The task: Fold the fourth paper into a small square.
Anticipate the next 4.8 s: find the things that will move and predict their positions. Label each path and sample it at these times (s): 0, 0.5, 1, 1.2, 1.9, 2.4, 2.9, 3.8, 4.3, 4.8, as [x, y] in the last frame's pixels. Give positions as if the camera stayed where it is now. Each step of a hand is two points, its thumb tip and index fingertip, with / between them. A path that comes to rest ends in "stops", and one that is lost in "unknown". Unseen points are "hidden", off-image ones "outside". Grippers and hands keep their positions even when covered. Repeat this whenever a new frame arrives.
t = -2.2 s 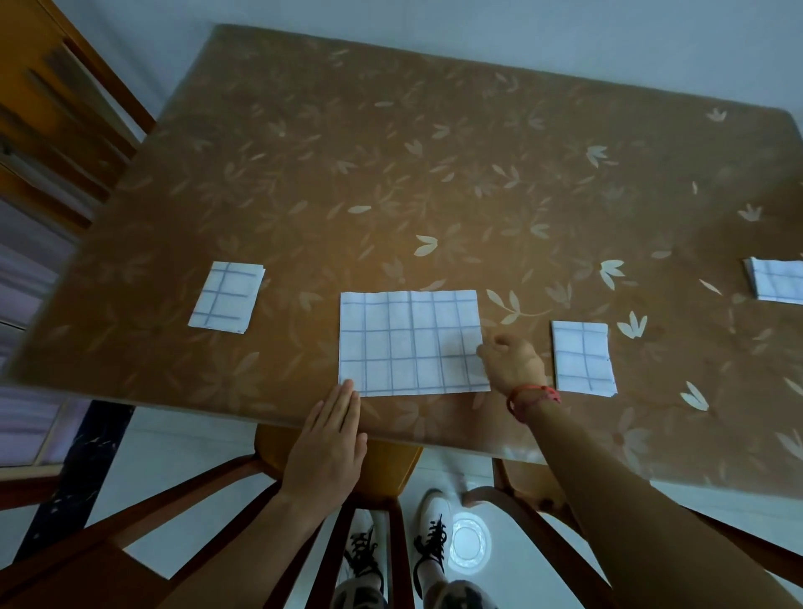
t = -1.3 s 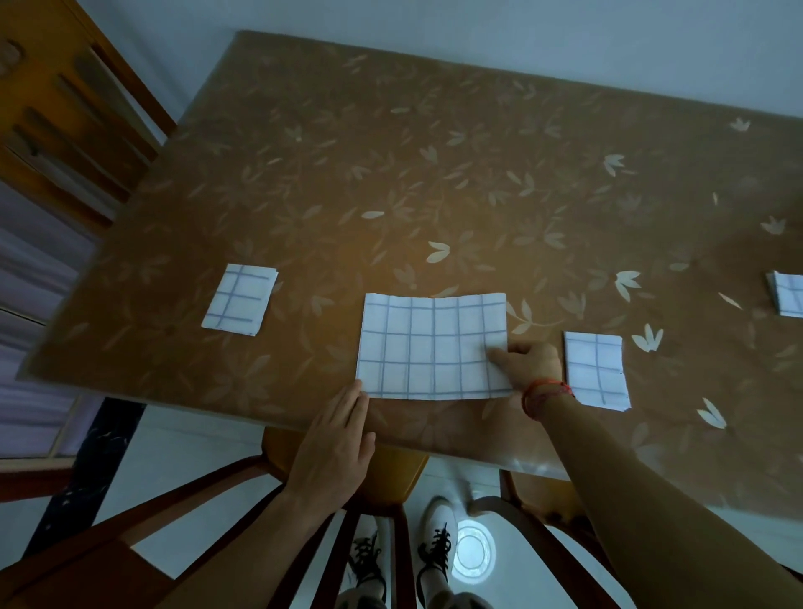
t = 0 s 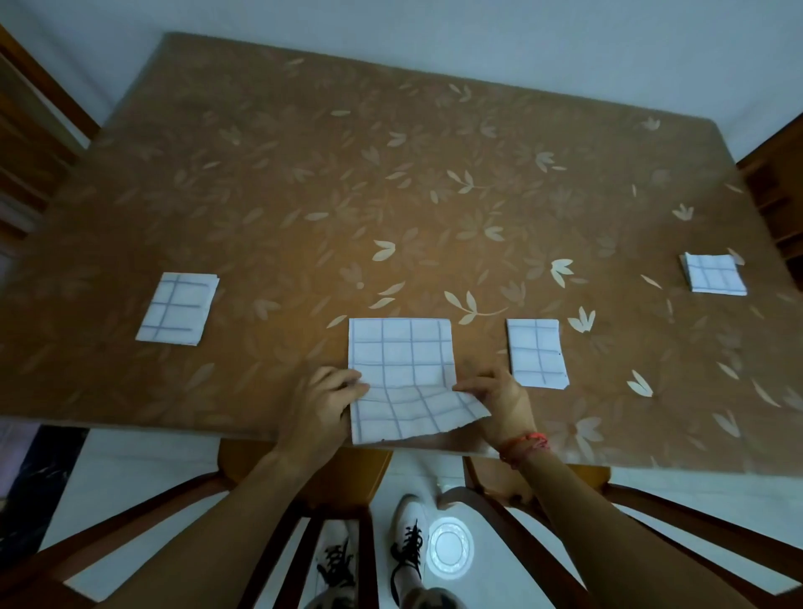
white checked paper: [405, 379] [396, 361] [398, 355] [397, 354] [396, 355] [394, 356] [396, 355] [399, 351] [406, 357] [399, 379]
left hand: [348, 406]/[362, 387] [343, 387]/[344, 385] [345, 367]/[343, 358] [346, 364]/[341, 352] [351, 359]/[347, 329] [351, 361]/[346, 330] [352, 361]/[347, 330] [350, 356]/[349, 331] [374, 396]/[378, 370] [363, 404]/[368, 403]

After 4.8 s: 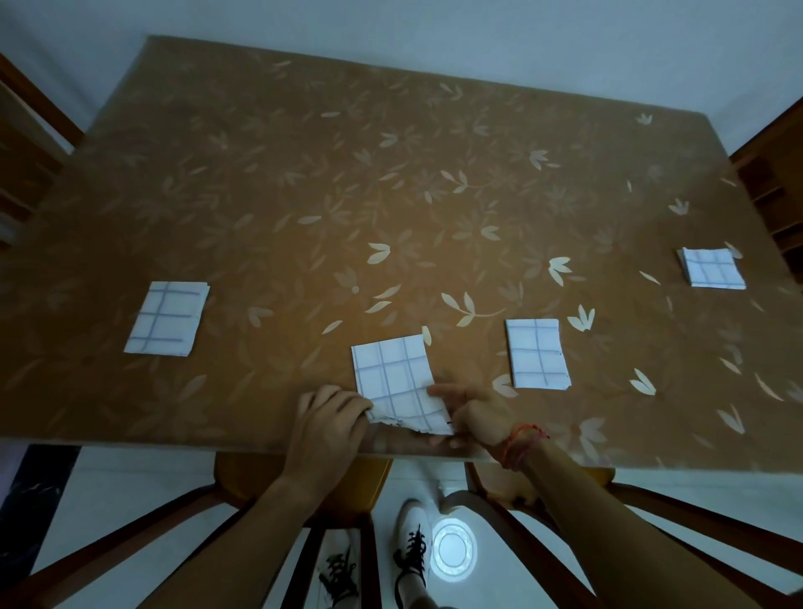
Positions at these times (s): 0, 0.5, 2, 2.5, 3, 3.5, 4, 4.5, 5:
white checked paper: [398, 384] [395, 372] [396, 362] [386, 368] [385, 367] [392, 367] [385, 331] [261, 360] outside
left hand: [362, 412]/[367, 410] [360, 395]/[361, 400] [360, 384]/[357, 353] [359, 385]/[356, 357] [364, 381]/[367, 350] [367, 358]/[369, 323] [350, 355]/[347, 333] [232, 383]/[223, 365] outside
right hand: [459, 427]/[427, 397] [447, 387]/[446, 396] [367, 377]/[367, 344] [408, 374]/[415, 340] [402, 371]/[406, 325] [412, 338]/[409, 327] [417, 319]/[430, 339] [304, 341]/[293, 338] outside

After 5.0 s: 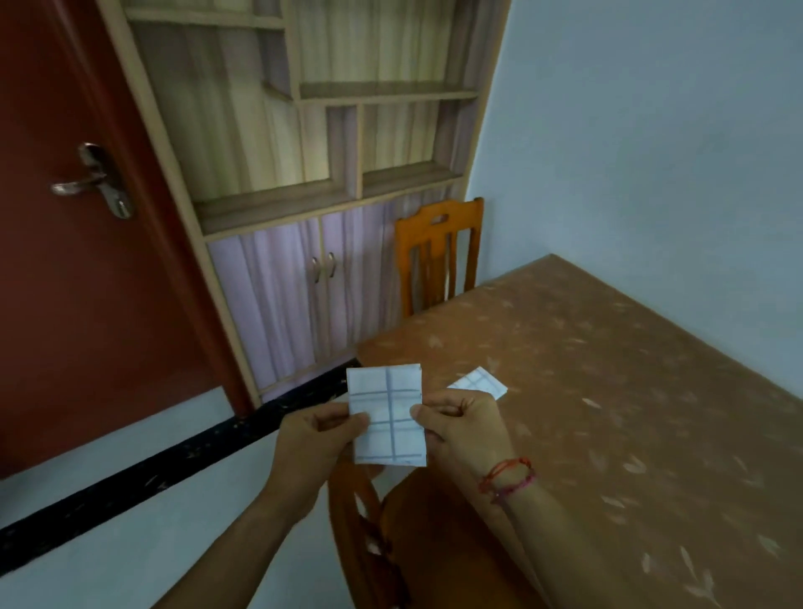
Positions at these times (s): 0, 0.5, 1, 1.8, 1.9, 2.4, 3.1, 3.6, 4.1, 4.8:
white checked paper: [388, 414] [203, 393] [237, 320] [399, 268] [415, 269] [451, 275] [524, 292] [553, 305] [558, 307] [559, 308]
left hand: [365, 417]/[366, 406] [176, 396]/[178, 386] [214, 320]/[218, 314] [384, 263]/[390, 261] [399, 263]/[405, 263] [436, 265]/[443, 262] [510, 278]/[511, 276] [538, 292]/[539, 289] [546, 293]/[547, 291] [552, 299]/[568, 294]
right hand: [411, 411]/[408, 411] [226, 385]/[214, 378] [251, 310]/[252, 306] [416, 262]/[416, 263] [429, 265]/[429, 265] [466, 276]/[463, 277] [540, 296]/[540, 298] [570, 310]/[571, 311] [578, 312]/[579, 314] [553, 303]/[565, 297]

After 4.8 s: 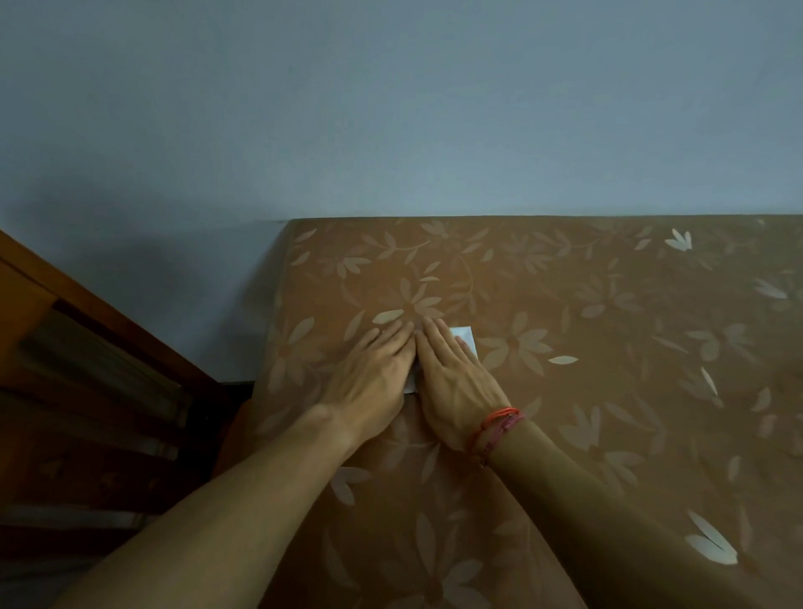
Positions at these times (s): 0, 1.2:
left hand: [408, 355]/[421, 315] [375, 342]/[384, 337]
right hand: [419, 366]/[419, 322] [494, 330]/[473, 363]

